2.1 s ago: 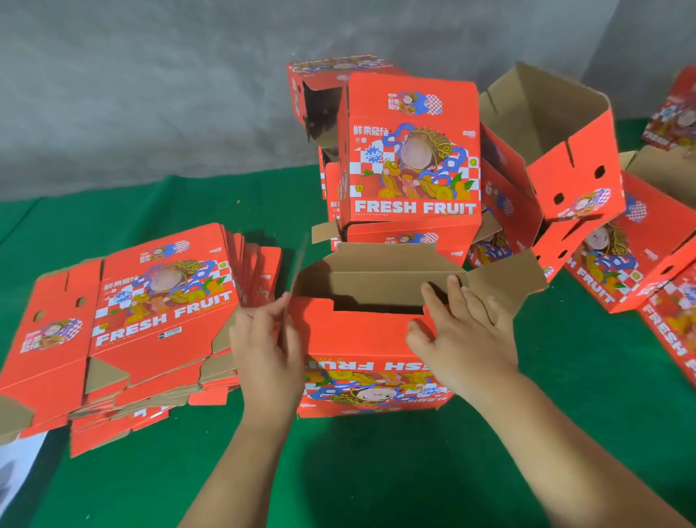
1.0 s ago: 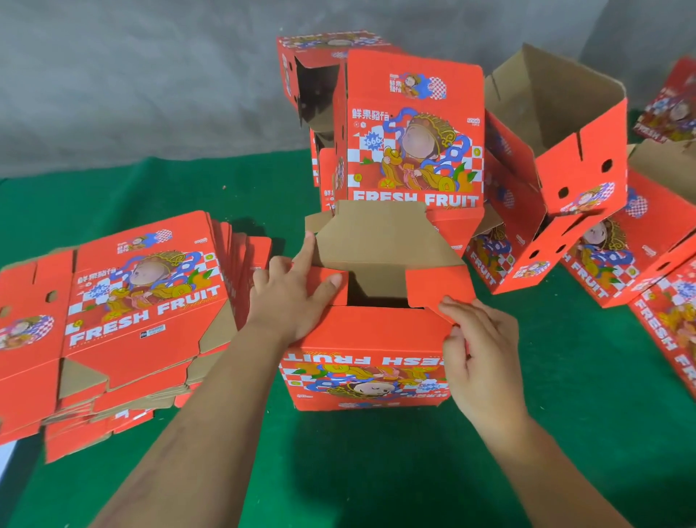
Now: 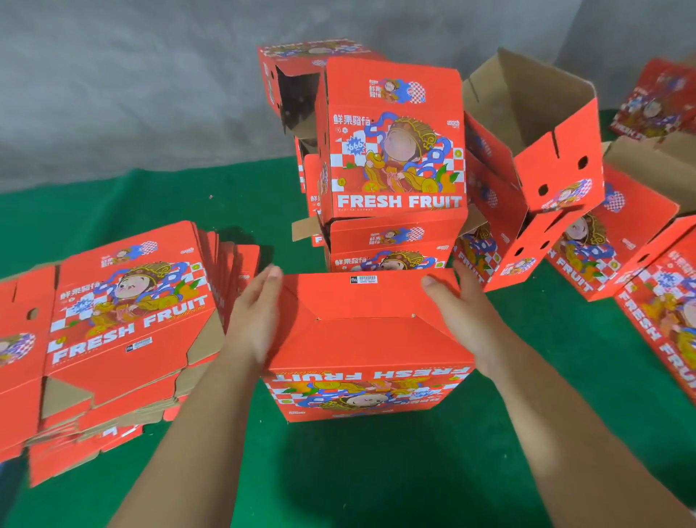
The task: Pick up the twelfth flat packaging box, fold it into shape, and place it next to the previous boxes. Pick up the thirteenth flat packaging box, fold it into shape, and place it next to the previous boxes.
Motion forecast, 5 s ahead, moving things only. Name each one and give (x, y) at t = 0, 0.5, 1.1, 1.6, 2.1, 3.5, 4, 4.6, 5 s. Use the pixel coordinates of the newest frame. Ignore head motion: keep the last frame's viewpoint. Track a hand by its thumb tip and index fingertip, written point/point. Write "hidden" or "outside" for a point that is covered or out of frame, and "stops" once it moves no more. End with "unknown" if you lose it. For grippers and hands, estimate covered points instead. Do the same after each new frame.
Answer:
red Fresh Fruit cardboard box: (368, 343) (422, 378) (421, 367) (450, 341) (578, 326) (576, 297) stops
red Fresh Fruit cardboard box: (103, 321) (103, 321) (103, 321) (103, 321) (103, 321) (103, 321) outside (85, 307) (185, 296)
left hand: (277, 269)/(278, 266) (316, 314)/(321, 303) (360, 343)/(342, 324) (375, 332)/(364, 301) (464, 344)/(481, 321) (200, 373)/(186, 350) (181, 355)/(180, 349) (254, 312)/(251, 306) (215, 338)/(189, 317)
right hand: (428, 276)/(436, 268) (493, 291)/(501, 311) (511, 354)/(509, 337) (503, 364)/(511, 357) (618, 377)/(622, 372) (242, 367)/(245, 343) (240, 352)/(240, 340) (292, 280)/(286, 272) (357, 266)/(341, 251)

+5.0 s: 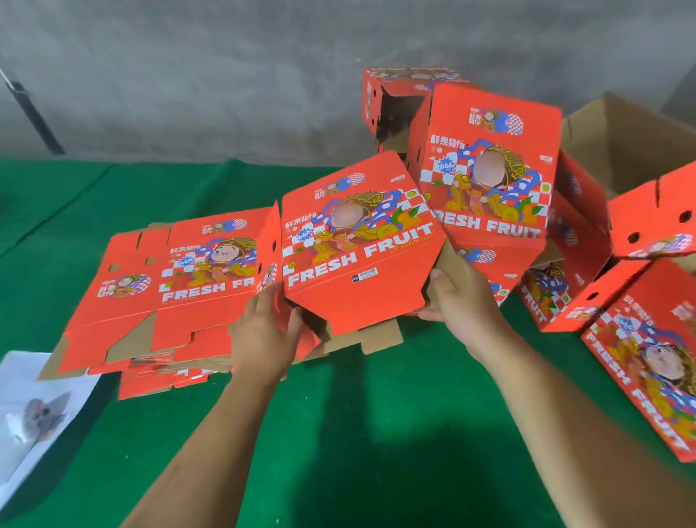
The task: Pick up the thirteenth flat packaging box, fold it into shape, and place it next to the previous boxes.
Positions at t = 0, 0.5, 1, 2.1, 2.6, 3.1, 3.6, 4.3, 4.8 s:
red Fresh Fruit cardboard box: (348, 250) (346, 273) (345, 265) (413, 351) (461, 400) (459, 386) (460, 366) (470, 366) (454, 367)
left hand: (299, 310)/(280, 287) (290, 310)/(301, 329) (282, 301)/(288, 308) (280, 290)/(310, 279) (370, 336)/(371, 360) (368, 295)/(402, 311) (399, 257)/(424, 276) (386, 238)/(400, 252) (362, 240)/(372, 262)
right hand: (438, 272)/(426, 255) (446, 303)/(445, 256) (447, 290)/(437, 280) (557, 272)/(550, 317) (620, 340)/(616, 345) (589, 357)/(590, 324) (481, 358)/(486, 343) (493, 368)/(500, 352) (488, 359)/(494, 352)

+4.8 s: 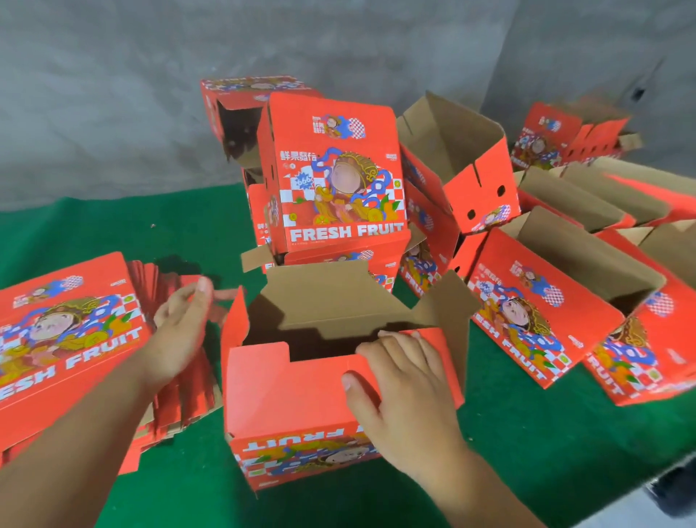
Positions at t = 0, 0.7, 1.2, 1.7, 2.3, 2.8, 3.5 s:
red Fresh Fruit cardboard box: (337, 381) (356, 377) (341, 374) (336, 376) (351, 394) (349, 393) (384, 369)
left hand: (200, 279)/(230, 295) (216, 278)/(264, 315) (276, 322)/(264, 324) (267, 327)/(249, 305) (298, 333)/(281, 330) (289, 324)/(254, 310) (296, 345)/(283, 314)
right hand: (352, 372)/(360, 360) (364, 372)/(368, 362) (415, 350)/(457, 291) (414, 358)/(407, 323) (371, 331)/(383, 302) (373, 316)/(389, 291) (462, 331)/(470, 330)

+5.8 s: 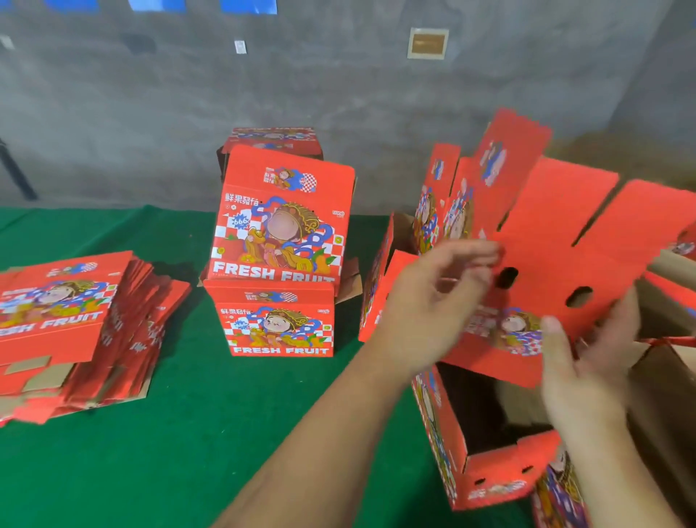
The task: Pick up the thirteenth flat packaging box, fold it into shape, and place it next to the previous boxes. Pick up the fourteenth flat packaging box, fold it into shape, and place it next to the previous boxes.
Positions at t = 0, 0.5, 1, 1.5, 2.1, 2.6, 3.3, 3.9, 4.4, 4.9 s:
red Fresh Fruit cardboard box: (544, 256) (555, 270) (488, 283) (453, 283) (486, 297) (511, 293) (284, 285) stops
red Fresh Fruit cardboard box: (54, 310) (54, 310) (54, 310) (54, 310) (54, 310) (54, 310) (54, 310) (62, 327) (121, 316) (168, 311)
left hand: (476, 273)/(479, 246) (497, 366)/(482, 336) (432, 375)/(439, 363) (451, 400)/(447, 359) (465, 399)/(412, 328) (443, 404)/(452, 390) (227, 374)/(243, 365) outside/(0, 350) outside (36, 401)/(19, 348)
right hand: (523, 311)/(581, 257) (545, 361)/(649, 336) (473, 397)/(567, 353) (441, 392)/(539, 345) (481, 390)/(502, 375) (487, 434)/(557, 413) (213, 416)/(223, 370) (49, 333)/(52, 339) (99, 323)/(107, 319) (123, 333)/(104, 315)

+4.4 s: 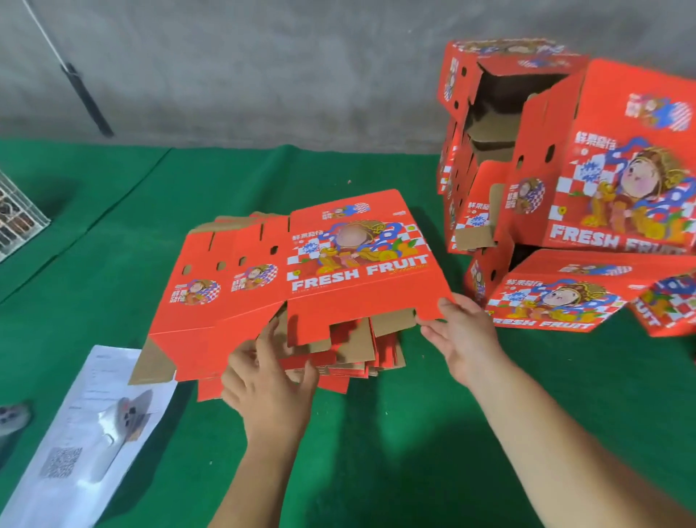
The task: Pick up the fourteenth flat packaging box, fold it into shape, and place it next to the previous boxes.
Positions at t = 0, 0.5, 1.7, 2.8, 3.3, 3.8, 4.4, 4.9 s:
red Fresh Fruit cardboard box: (326, 272) (399, 276) (607, 324) (544, 371) (601, 374) (624, 379) (620, 388) (608, 395)
left hand: (310, 362)/(278, 330) (409, 390)/(373, 328) outside (530, 347)/(527, 331) (638, 375)/(545, 335) (668, 382)/(621, 367) (633, 370)/(541, 328) (625, 328)/(600, 302)
right hand: (440, 302)/(440, 295) (548, 330)/(541, 309) outside outside outside outside outside outside

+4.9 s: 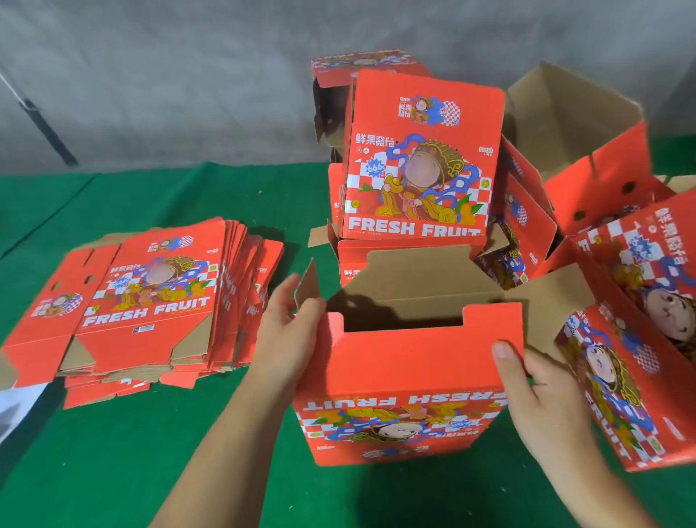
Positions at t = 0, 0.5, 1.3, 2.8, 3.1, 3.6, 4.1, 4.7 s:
red Fresh Fruit cardboard box: (405, 365) (404, 373) (380, 367) (415, 373) (385, 383) (370, 367) (365, 377) (372, 401)
left hand: (319, 297)/(319, 278) (313, 306)/(309, 269) (338, 325)/(336, 297) (320, 313)/(311, 293) (340, 411)/(333, 396) (321, 395)/(322, 389) (306, 421)/(307, 404) (286, 437)/(287, 427)
right hand: (505, 347)/(485, 352) (478, 348)/(479, 344) (431, 348)/(480, 278) (503, 336)/(498, 339) (447, 432)/(463, 417) (420, 410)/(429, 388) (414, 434)/(430, 402) (478, 413)/(474, 404)

